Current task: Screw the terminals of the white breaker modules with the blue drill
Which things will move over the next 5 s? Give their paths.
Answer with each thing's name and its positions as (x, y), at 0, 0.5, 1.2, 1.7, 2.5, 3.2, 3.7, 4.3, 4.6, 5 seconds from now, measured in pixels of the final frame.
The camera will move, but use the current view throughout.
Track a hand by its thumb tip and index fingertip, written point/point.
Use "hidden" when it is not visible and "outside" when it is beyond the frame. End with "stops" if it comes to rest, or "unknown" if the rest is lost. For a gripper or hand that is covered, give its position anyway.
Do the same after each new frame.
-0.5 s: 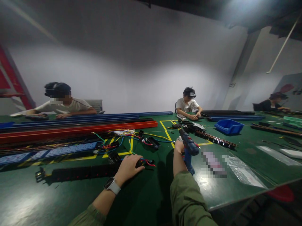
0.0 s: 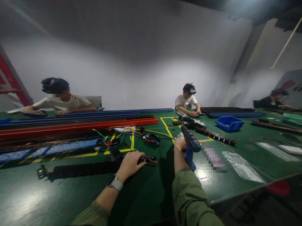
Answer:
blue cordless drill: (190, 148) (190, 148) (190, 148) (190, 148) (190, 148) (190, 148) (187, 156) (183, 167) (180, 178) (180, 179)
white breaker module: hidden (165, 148) (162, 154) (160, 155) (159, 156) (160, 155) (159, 152) (159, 150) (156, 151) (156, 151)
left hand: (146, 163)/(145, 154) (152, 164)/(154, 154) (154, 159)/(154, 158) (155, 157)/(155, 157) (158, 161)/(159, 153) (156, 156)/(156, 154) (155, 153)/(154, 152) stops
right hand: (177, 135)/(178, 136) (166, 142)/(167, 145) (163, 148)/(164, 150) unknown

